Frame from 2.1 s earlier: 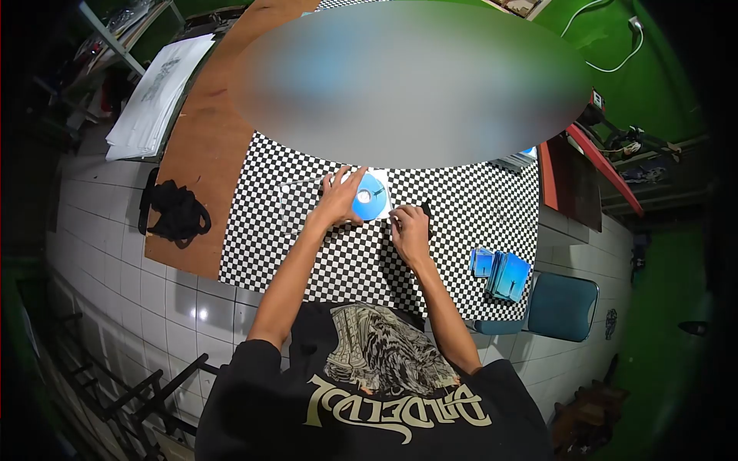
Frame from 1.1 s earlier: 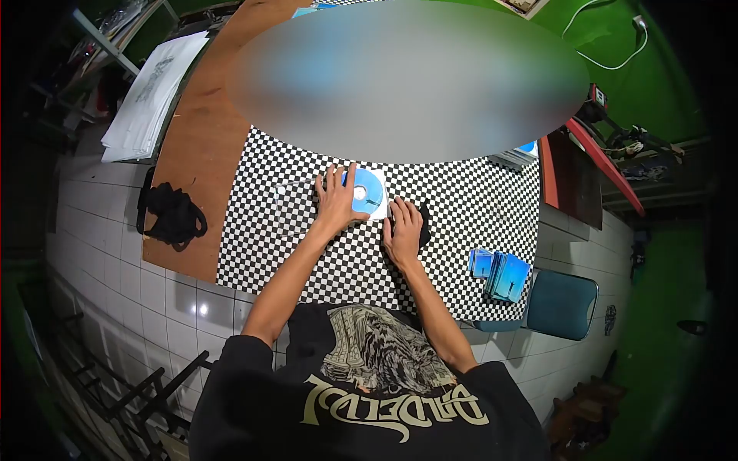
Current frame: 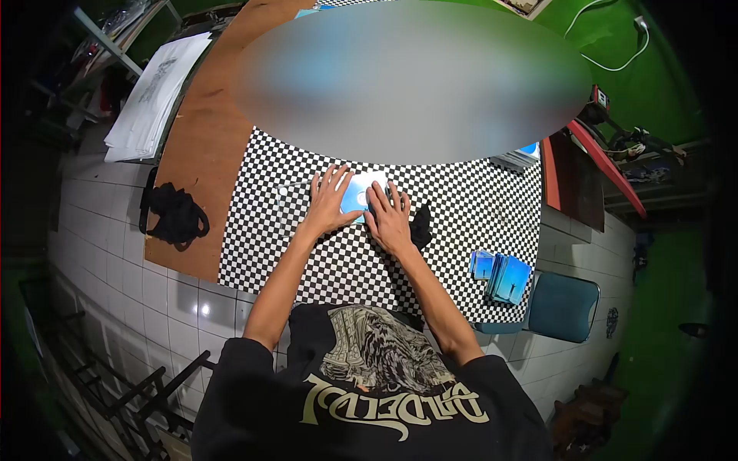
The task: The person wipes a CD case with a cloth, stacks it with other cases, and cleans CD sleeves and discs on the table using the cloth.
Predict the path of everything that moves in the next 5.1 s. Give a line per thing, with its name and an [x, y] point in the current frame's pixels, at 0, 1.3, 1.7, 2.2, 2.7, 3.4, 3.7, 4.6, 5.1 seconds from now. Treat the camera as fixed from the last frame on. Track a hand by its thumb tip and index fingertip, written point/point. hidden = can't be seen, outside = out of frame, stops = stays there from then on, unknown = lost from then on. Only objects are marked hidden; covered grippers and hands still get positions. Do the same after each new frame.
black wiping cloth: [421, 226] [421, 226] [421, 226] [421, 226] [421, 226] [421, 226] [421, 226] [420, 226] [404, 220]
left hand: [362, 217]/[350, 174] [358, 199]/[349, 174] [357, 194]/[350, 174] [357, 196]/[350, 175] [359, 191]/[351, 174] [335, 312]/[375, 297] outside outside [270, 238]/[269, 235]
right hand: [367, 212]/[370, 189] [364, 208]/[369, 188] [364, 207]/[369, 188] [365, 210]/[375, 185] [370, 202]/[369, 187] [367, 214]/[369, 197] [371, 214]/[373, 197] [403, 242]/[401, 234] [413, 202]/[415, 202]

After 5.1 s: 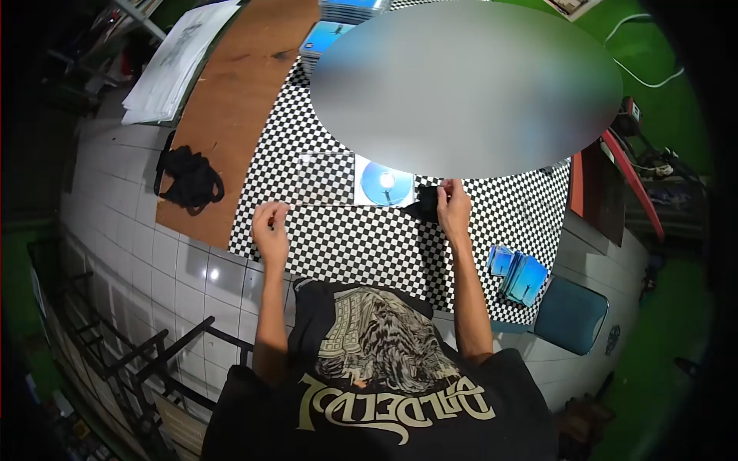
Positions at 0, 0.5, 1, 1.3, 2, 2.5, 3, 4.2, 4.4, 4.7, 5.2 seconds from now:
clear CD case with white tray: [356, 181] [356, 181] [356, 181] [356, 181] [357, 181] [371, 178] [390, 174] [374, 167] [375, 164] stops
black wiping cloth: [428, 204] [408, 183] [400, 174] [401, 178] [401, 173] [428, 176] [416, 225] [418, 193] [420, 192] [419, 188] [417, 183]
left hand: [286, 209]/[286, 205] [313, 204]/[284, 182] [317, 205]/[292, 181] [316, 204]/[292, 180] [308, 205]/[295, 204] [326, 206]/[313, 209] [352, 211]/[339, 210] [367, 216]/[324, 169] [368, 214]/[325, 170] unknown
right hand: [439, 187]/[441, 187] [402, 162]/[405, 157] [370, 185]/[364, 174] [383, 220]/[375, 212] [370, 184]/[365, 171] [430, 208]/[425, 199] [457, 190]/[457, 183] [375, 169]/[375, 165] [376, 169]/[371, 160] [373, 162]/[368, 150] [375, 162]/[367, 145]

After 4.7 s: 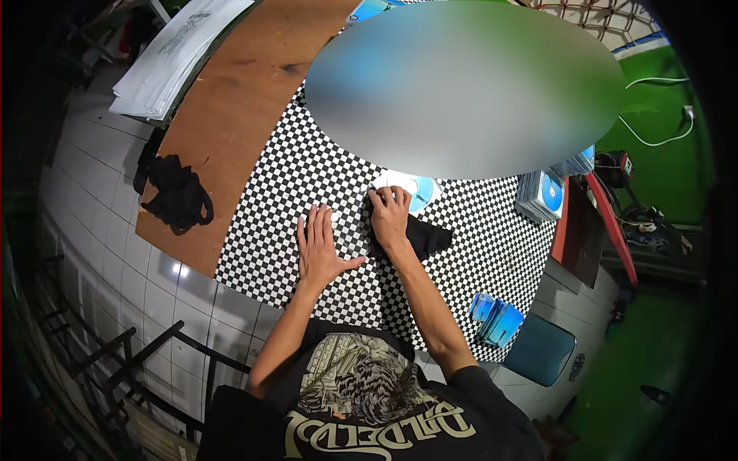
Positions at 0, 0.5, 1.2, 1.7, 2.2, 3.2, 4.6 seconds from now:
black wiping cloth: [416, 236] [415, 230] [414, 228] [412, 230] [410, 231] [408, 232] [396, 232]
right hand: [375, 205]/[371, 192] [377, 205]/[372, 188] [374, 206]/[366, 189] [368, 204]/[363, 190] [363, 204]/[361, 192] [358, 206]/[354, 199] [345, 215]/[340, 207]

